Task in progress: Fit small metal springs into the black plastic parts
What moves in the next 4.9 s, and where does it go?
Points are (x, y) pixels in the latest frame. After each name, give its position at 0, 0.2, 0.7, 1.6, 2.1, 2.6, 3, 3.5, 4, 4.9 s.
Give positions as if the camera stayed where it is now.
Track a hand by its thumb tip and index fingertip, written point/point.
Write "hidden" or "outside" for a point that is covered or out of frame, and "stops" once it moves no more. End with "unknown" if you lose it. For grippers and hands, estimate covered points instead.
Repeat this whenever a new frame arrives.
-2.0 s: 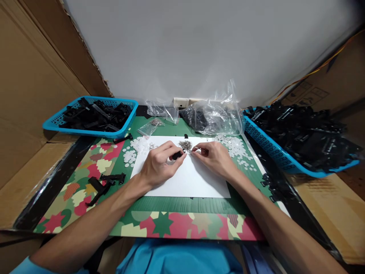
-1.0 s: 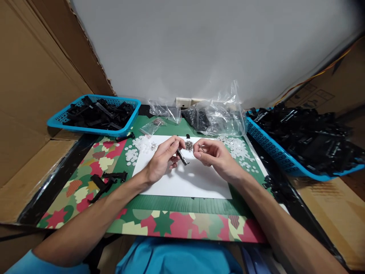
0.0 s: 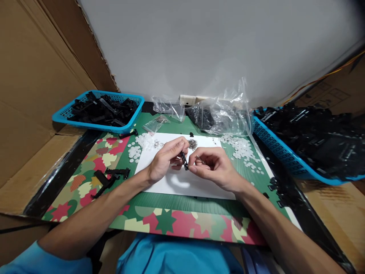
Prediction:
black plastic part: (184, 161) (184, 162) (183, 165) (187, 148) (194, 159) (192, 159) (190, 159) (190, 158) (190, 157) (321, 114)
left hand: (186, 141)/(184, 153) (186, 141)/(183, 153) (190, 145)/(184, 157) (185, 141)/(186, 144) (195, 165)/(197, 157) (193, 164)/(195, 159) (193, 161)/(196, 158) (192, 162)/(197, 157) (193, 160)/(196, 155) (187, 141)/(188, 138)
right hand: (189, 170)/(192, 169) (189, 171)/(192, 170) (187, 176)/(190, 178) (192, 158)/(191, 143) (219, 138)/(213, 147) (211, 138)/(209, 147) (210, 140)/(207, 149) (207, 143)/(205, 153) (205, 145)/(204, 154) (344, 111)/(343, 108)

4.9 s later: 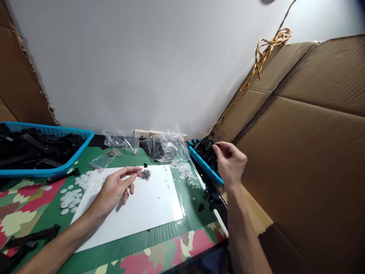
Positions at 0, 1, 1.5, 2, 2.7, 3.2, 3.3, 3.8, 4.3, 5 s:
black plastic part: hidden hidden hidden (0, 116) (146, 192) (151, 186) (148, 187) (135, 190) (141, 180) (141, 183)
left hand: (140, 173)/(142, 169) (60, 136)/(69, 133) (30, 137)/(29, 135) outside (146, 178)/(148, 171) (144, 181)/(145, 172) (142, 177)/(144, 170) (140, 178)/(140, 169) (138, 178)/(141, 168) (150, 189)/(150, 184)
right hand: (215, 146)/(216, 144) (171, 163)/(162, 154) (162, 174)/(158, 172) (151, 178)/(151, 179) (155, 176)/(156, 175) (153, 179)/(153, 177) (153, 180)/(152, 178) (151, 179)/(149, 181) (149, 184)/(149, 177) (146, 184)/(146, 179)

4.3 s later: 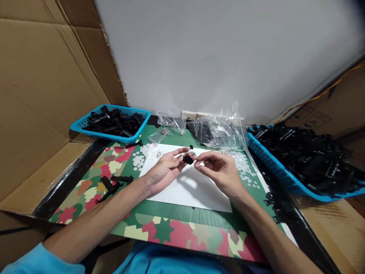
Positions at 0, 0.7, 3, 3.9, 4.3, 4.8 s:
black plastic part: (188, 160) (188, 163) (194, 181) (192, 173) (194, 166) (194, 168)
left hand: (185, 158)/(188, 149) (197, 171)/(197, 167) (196, 163)/(195, 171) (190, 155)/(192, 164) (190, 157)/(194, 160) (189, 170)/(195, 166)
right hand: (196, 166)/(196, 159) (194, 166)/(193, 160) (194, 170)/(195, 161) (195, 164)/(197, 160) (199, 167)/(196, 171) (202, 163)/(200, 166)

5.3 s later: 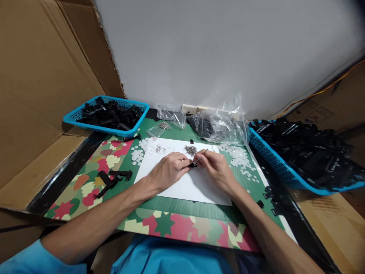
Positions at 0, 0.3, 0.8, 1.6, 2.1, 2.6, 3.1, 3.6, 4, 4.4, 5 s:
black plastic part: (192, 165) (192, 166) (191, 165) (188, 163) (190, 161) (202, 184) (198, 185) (183, 160) (184, 155) (183, 158) (172, 149)
thin metal pick tool: (203, 152) (202, 153) (200, 156) (199, 157) (199, 156) hidden hidden hidden hidden hidden (197, 160)
left hand: (190, 167)/(191, 168) (190, 167)/(192, 167) (189, 167)/(191, 169) (184, 163)/(192, 164) (187, 163)/(191, 165) (197, 187)/(202, 183) (195, 188)/(199, 185) (190, 166)/(189, 159) (194, 155)/(194, 161) (195, 157)/(193, 163) (182, 146)/(182, 151)
right hand: (198, 154)/(197, 163) (197, 155)/(197, 164) (196, 157)/(194, 165) (195, 158)/(192, 164) (197, 155)/(194, 161) (179, 141)/(179, 146) (174, 147)/(176, 149) (202, 148)/(204, 149) (194, 154)/(195, 155) (198, 157)/(197, 159) (197, 158)/(196, 159)

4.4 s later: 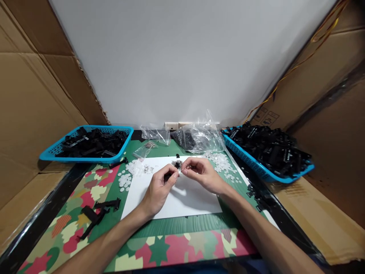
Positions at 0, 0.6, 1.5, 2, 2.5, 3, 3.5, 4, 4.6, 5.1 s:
black plastic part: (169, 175) (158, 168) (160, 170) (166, 173) (168, 175) (166, 173) (168, 175) (175, 176) (177, 175) (177, 178)
left hand: (179, 172)/(179, 178) (167, 164)/(168, 168) (170, 166)/(171, 170) (175, 174)/(177, 172) (179, 175)/(180, 175) (177, 170)/(176, 173) (177, 171)/(175, 175) (177, 171)/(176, 174) (179, 172)/(178, 174) (180, 170)/(179, 174)

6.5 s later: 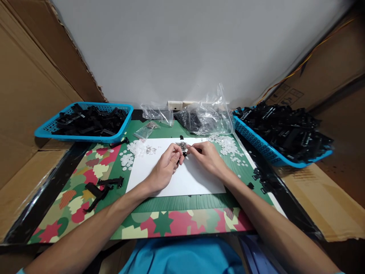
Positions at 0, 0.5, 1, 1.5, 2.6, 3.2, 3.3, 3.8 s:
black plastic part: (182, 155) (185, 161) (168, 153) (166, 153) (168, 156) (174, 163) (175, 165) (178, 175)
thin metal pick tool: (190, 148) (191, 147) (182, 152) (181, 151) (185, 154) hidden hidden hidden
left hand: (182, 151)/(182, 157) (182, 152)/(181, 156) (164, 139)/(165, 140) (165, 143)/(167, 143) (168, 145)/(170, 146) (176, 146)/(177, 152) (178, 148)/(178, 156) (181, 154)/(183, 160)
right hand: (188, 145)/(190, 157) (189, 147)/(187, 151) (182, 153)/(180, 155) (181, 153)/(178, 155) (183, 156)/(182, 157) (181, 152)/(183, 153) (181, 152)/(183, 153) (181, 153)/(180, 155)

